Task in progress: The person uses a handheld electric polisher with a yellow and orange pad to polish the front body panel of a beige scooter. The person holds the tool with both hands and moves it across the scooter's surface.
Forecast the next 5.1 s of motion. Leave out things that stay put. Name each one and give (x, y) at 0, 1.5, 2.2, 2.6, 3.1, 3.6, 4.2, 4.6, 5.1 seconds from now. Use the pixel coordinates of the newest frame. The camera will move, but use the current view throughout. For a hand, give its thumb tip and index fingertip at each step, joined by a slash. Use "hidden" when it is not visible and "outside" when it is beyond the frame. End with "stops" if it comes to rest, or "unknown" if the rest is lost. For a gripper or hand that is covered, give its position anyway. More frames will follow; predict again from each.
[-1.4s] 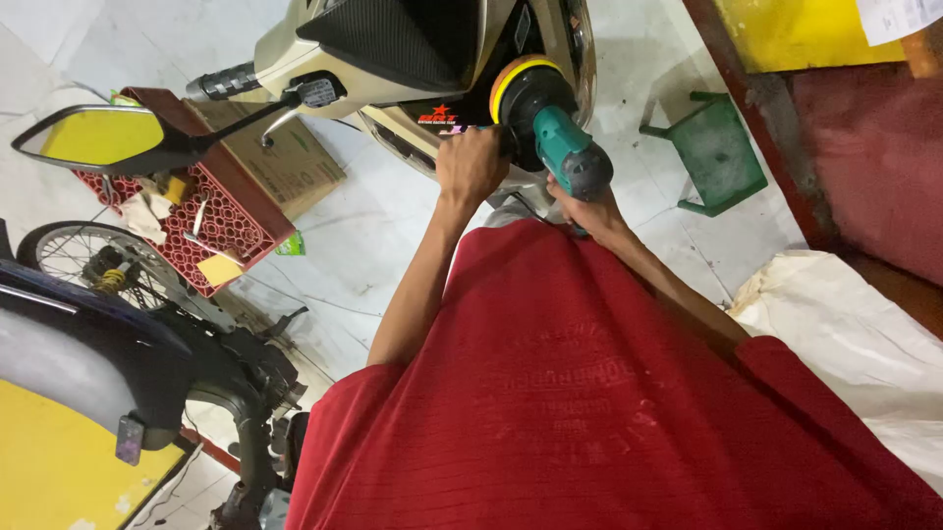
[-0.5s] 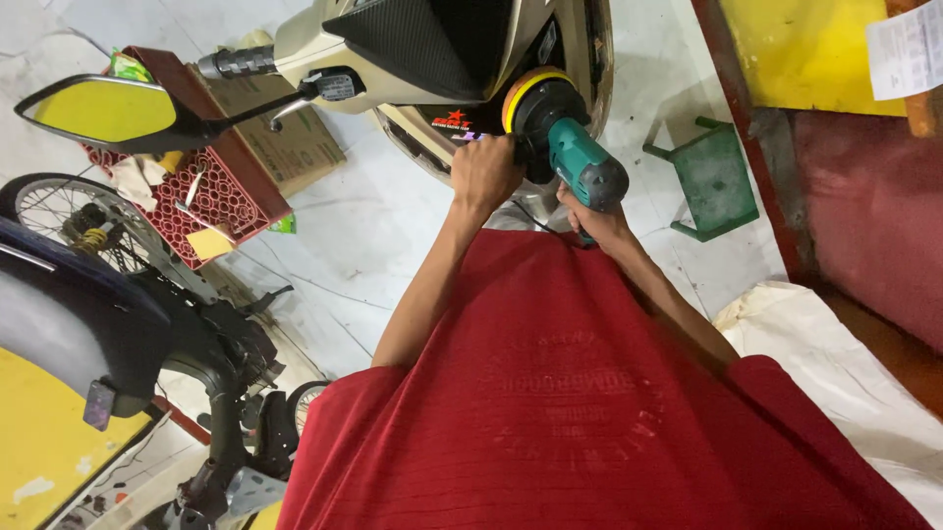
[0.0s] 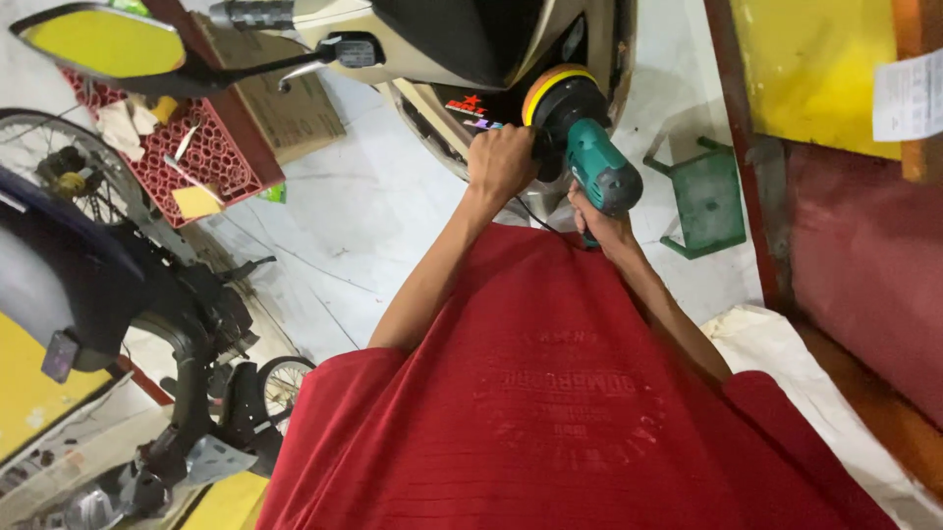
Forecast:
teal electric polisher with yellow and orange pad: (582, 137) (592, 134) (586, 151) (586, 131) (584, 124) (588, 133) (581, 139) (605, 137) (583, 151)
left hand: (532, 154)/(524, 148) (541, 153)/(529, 148) (541, 166)/(526, 162) (534, 150)/(524, 146) (538, 137)/(520, 139) (537, 153)/(527, 145) (536, 163)/(522, 159) (551, 159)/(543, 151) (544, 182)/(539, 172)
right hand: (570, 193)/(572, 188) (580, 191)/(582, 187) (577, 203)/(577, 201) (576, 189)/(578, 186) (574, 184)/(577, 178) (577, 190)/(580, 187) (573, 197)/(577, 190) (597, 191)/(597, 192) (594, 207)/(606, 199)

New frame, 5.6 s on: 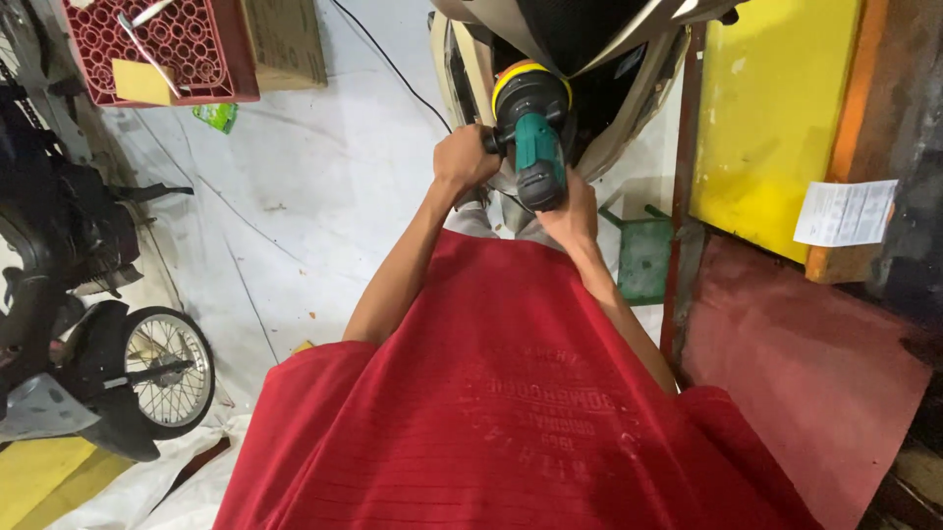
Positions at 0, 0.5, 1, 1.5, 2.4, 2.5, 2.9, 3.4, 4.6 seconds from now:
teal electric polisher with yellow and orange pad: (533, 132) (528, 153) (542, 161) (525, 133) (533, 168) (537, 177) (525, 116) (528, 178) (537, 150)
left hand: (498, 152)/(494, 141) (498, 176)/(496, 168) (505, 182)/(506, 175) (499, 155)/(491, 144) (504, 190)/(500, 186) (512, 209)/(502, 198) (488, 144)/(484, 137) (506, 203)/(496, 196) (502, 177)/(495, 173)
right hand: (531, 190)/(549, 174) (527, 214)/(544, 189) (534, 217)/(558, 199) (519, 198)/(538, 170) (527, 222)/(544, 203) (536, 232)/(549, 211) (527, 184)/(543, 156) (534, 231)/(553, 210) (538, 214)/(551, 188)

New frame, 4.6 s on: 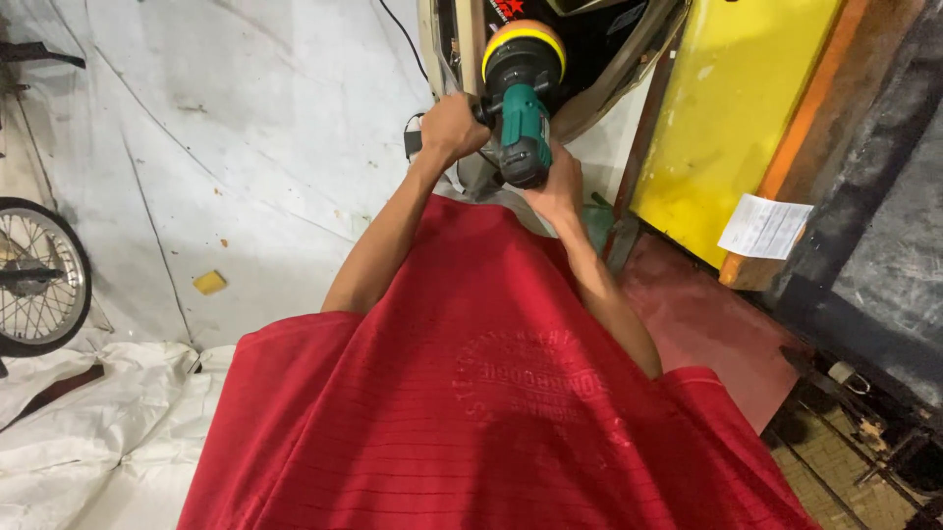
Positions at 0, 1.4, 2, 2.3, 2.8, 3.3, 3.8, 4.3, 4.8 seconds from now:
teal electric polisher with yellow and orange pad: (522, 102) (523, 133) (523, 126) (512, 115) (530, 117) (518, 83) (493, 109) (499, 115) (504, 72)
left hand: (476, 125)/(467, 118) (491, 158)/(472, 154) (481, 152)/(473, 145) (472, 146)/(462, 140) (486, 138)/(477, 130) (474, 105)/(474, 80) (458, 125)/(455, 117) (462, 127)/(453, 121) (463, 80)/(458, 66)
right hand: (514, 172)/(532, 147) (525, 190)/(533, 179) (526, 188)/(542, 168) (517, 177)/(526, 156) (521, 180)/(534, 168) (501, 151)/(523, 129) (480, 176)/(500, 150) (484, 173)/(504, 157) (486, 139)/(502, 129)

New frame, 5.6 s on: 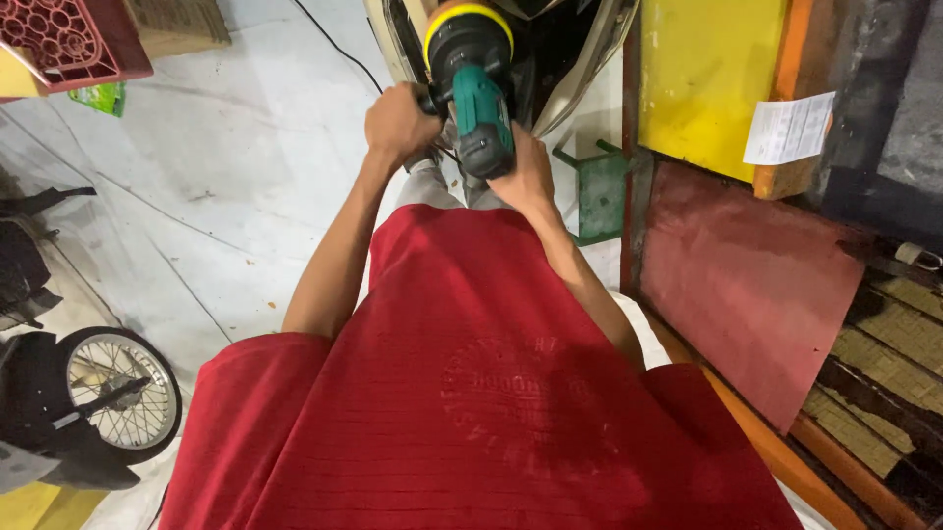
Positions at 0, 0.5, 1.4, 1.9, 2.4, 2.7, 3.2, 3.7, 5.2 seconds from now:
teal electric polisher with yellow and orange pad: (474, 85) (500, 163) (508, 182) (513, 180) (523, 131) (509, 180) (508, 145) (493, 190) (533, 113)
left hand: (442, 109)/(432, 102) (481, 186)/(455, 184) (477, 195)/(462, 193) (486, 195)/(471, 191) (486, 149)/(480, 133) (480, 201)/(467, 196) (471, 171)/(459, 165) (466, 211)/(452, 207) (488, 135)/(472, 125)
right hand: (478, 158)/(498, 137) (498, 223)/(509, 204) (511, 228)/(520, 214) (520, 221)/(514, 217) (510, 183)/(516, 177) (511, 232)/(528, 212) (509, 196)/(515, 192) (503, 242)/(512, 225) (526, 177)/(530, 180)

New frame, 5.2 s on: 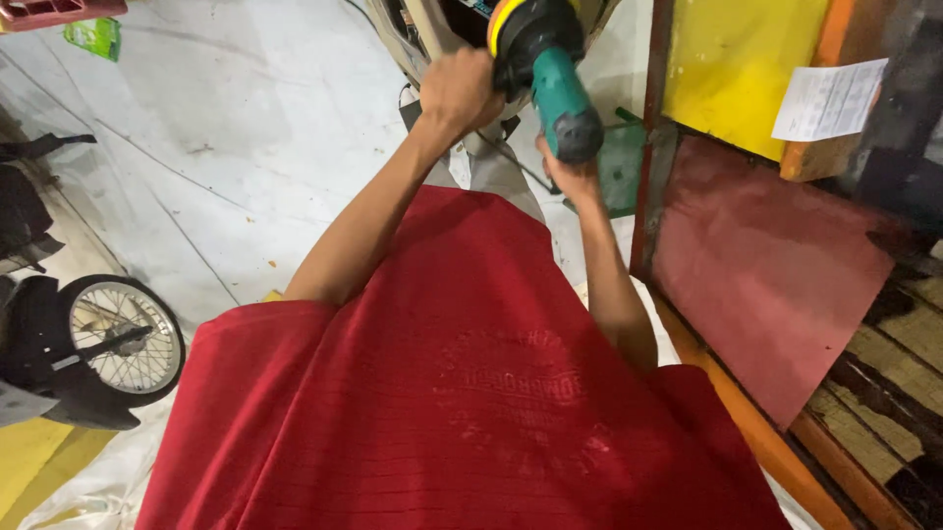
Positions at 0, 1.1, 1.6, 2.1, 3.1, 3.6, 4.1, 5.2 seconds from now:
teal electric polisher with yellow and orange pad: (550, 71) (539, 79) (557, 86) (572, 81) (568, 89) (564, 80) (497, 53) (450, 66)
left hand: (497, 95)/(480, 82) (485, 100)/(472, 88) (498, 105)/(493, 92) (513, 90)/(511, 86) (513, 103)/(504, 97) (513, 98)/(498, 91) (450, 88)/(446, 77) (416, 101)/(415, 93)
right hand: (537, 144)/(542, 148) (526, 150)/(530, 157) (537, 152)/(538, 150) (550, 146)/(546, 142) (551, 150)/(549, 148) (544, 148)/(545, 147) (506, 134)/(527, 111) (453, 148)/(477, 120)

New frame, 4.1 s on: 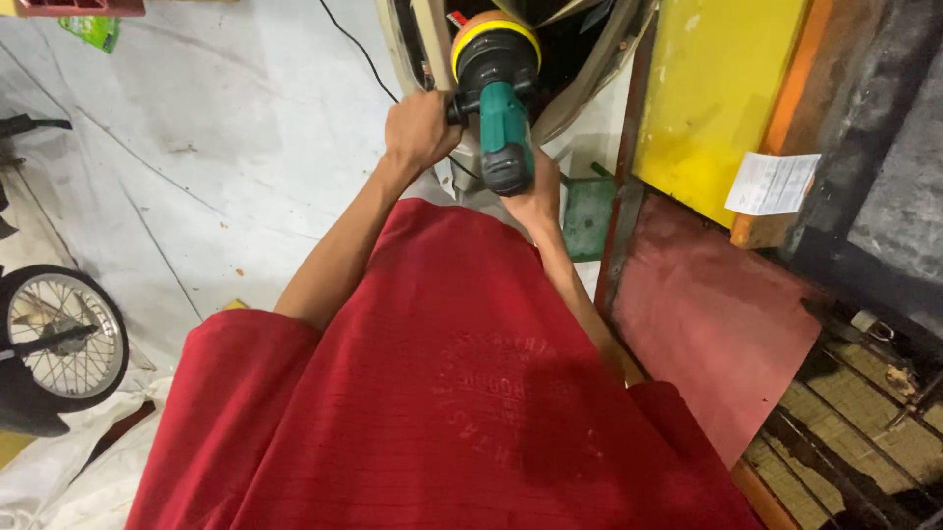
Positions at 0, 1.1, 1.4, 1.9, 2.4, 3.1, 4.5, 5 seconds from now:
teal electric polisher with yellow and orange pad: (498, 100) (455, 105) (465, 117) (475, 132) (492, 141) (501, 120) (439, 137) (383, 172)
left hand: (453, 124)/(451, 114) (420, 131)/(420, 124) (429, 143)/(428, 135) (446, 164)/(436, 156) (469, 177)/(459, 175) (475, 153)/(466, 151) (402, 156)/(383, 140) (327, 189)/(323, 184)
right hand: (498, 171)/(519, 153) (450, 177)/(475, 155) (463, 180)/(482, 161) (479, 196)/(497, 166) (511, 201)/(524, 169) (519, 191)/(535, 155) (431, 197)/(434, 196) (386, 224)/(399, 222)

